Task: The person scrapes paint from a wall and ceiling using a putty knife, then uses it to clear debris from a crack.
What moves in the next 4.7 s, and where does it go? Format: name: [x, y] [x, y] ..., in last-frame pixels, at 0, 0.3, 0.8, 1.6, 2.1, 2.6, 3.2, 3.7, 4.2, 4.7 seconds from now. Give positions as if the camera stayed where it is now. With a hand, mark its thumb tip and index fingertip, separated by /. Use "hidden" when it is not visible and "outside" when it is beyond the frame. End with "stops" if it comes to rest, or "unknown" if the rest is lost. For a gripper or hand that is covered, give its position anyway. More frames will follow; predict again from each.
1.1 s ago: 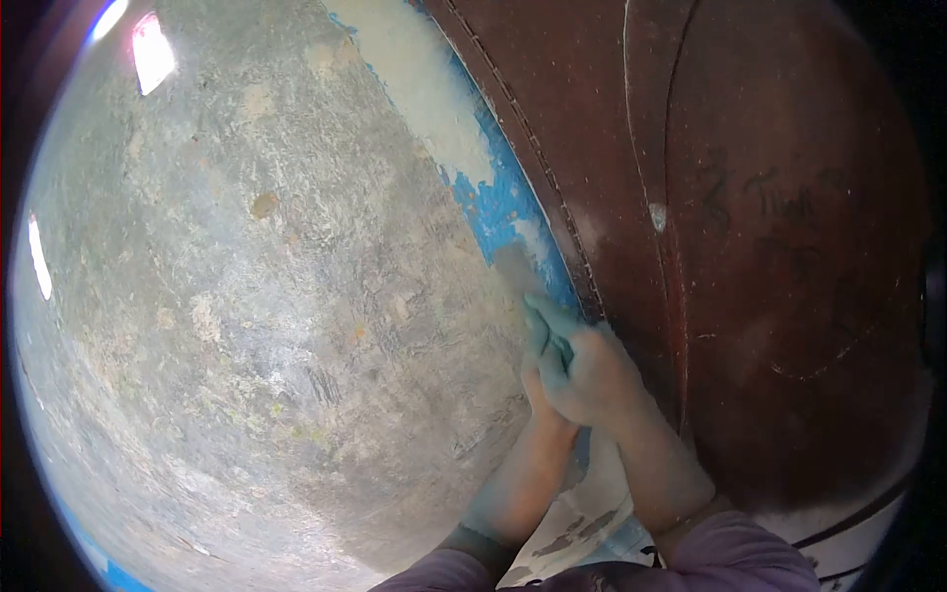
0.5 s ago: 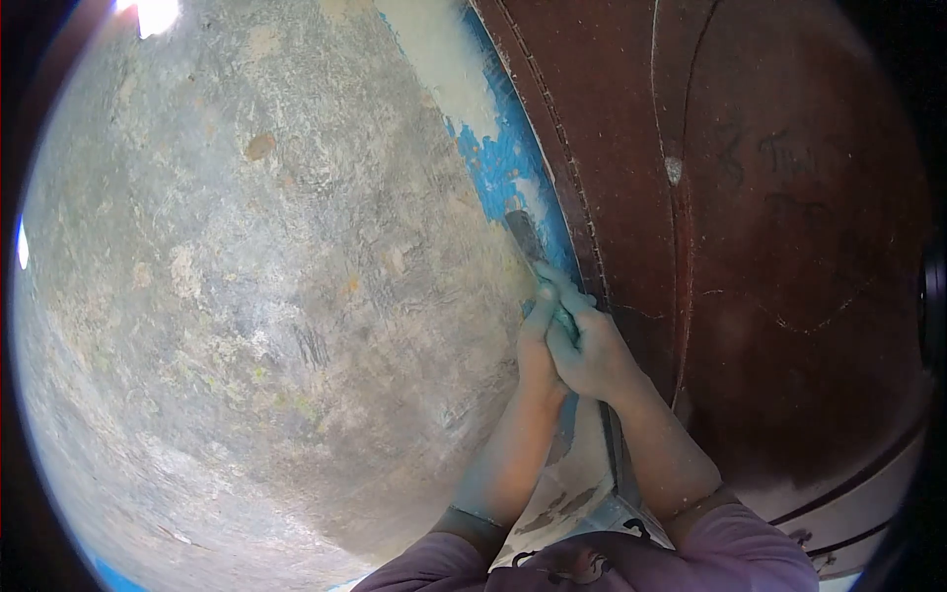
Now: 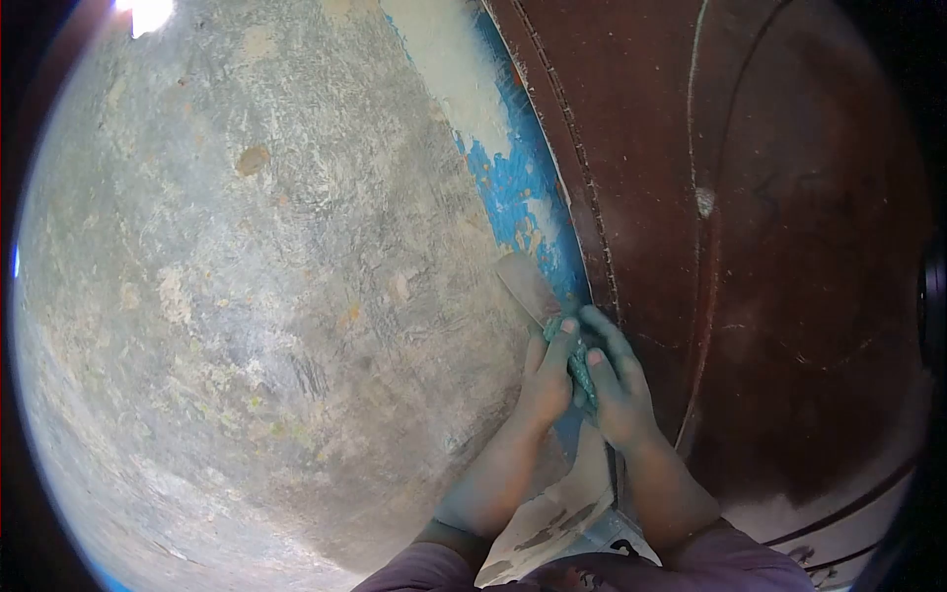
metal putty knife with blue-green handle: [547, 318] [540, 313] [535, 311] [552, 290] [560, 308] [561, 289] [561, 286] [546, 308] [543, 288] [543, 288]
left hand: [564, 319]/[580, 320] [556, 326]/[574, 334] [548, 342]/[563, 317] [558, 315]/[589, 308] [564, 325]/[593, 316] [562, 322]/[597, 308] [552, 314]/[592, 302] [543, 330]/[583, 315] [537, 321]/[581, 302] [546, 315]/[582, 299]
right hand: [595, 351]/[581, 325] [561, 370]/[566, 322] [550, 372]/[552, 332] [572, 353]/[564, 300] [586, 359]/[573, 313] [593, 354]/[579, 306] [586, 348]/[576, 299] [574, 367]/[561, 317] [572, 353]/[558, 303] [577, 347]/[558, 296]

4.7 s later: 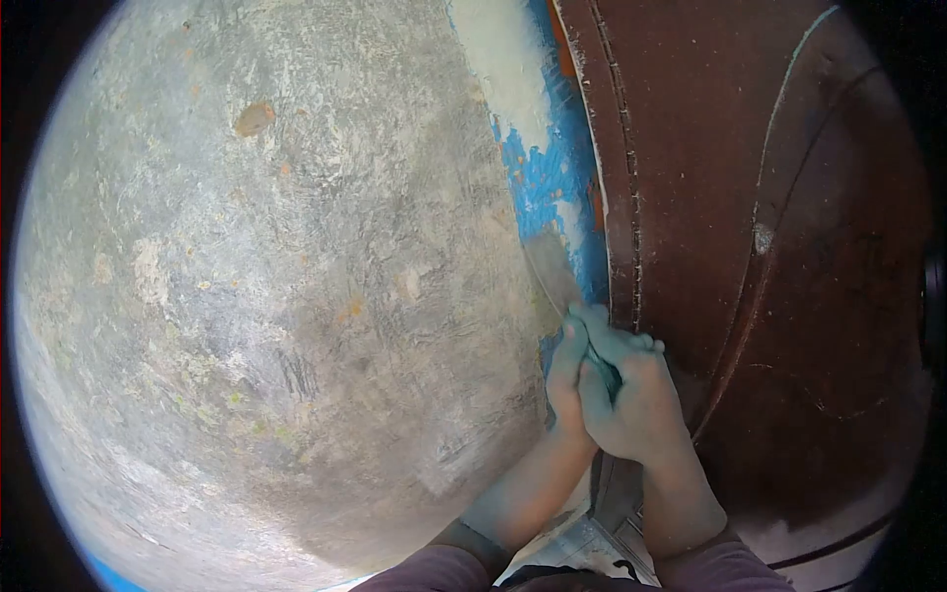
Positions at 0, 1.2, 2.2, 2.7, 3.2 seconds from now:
metal putty knife with blue-green handle: [567, 300] [574, 319] [556, 306] [567, 307] [564, 293]

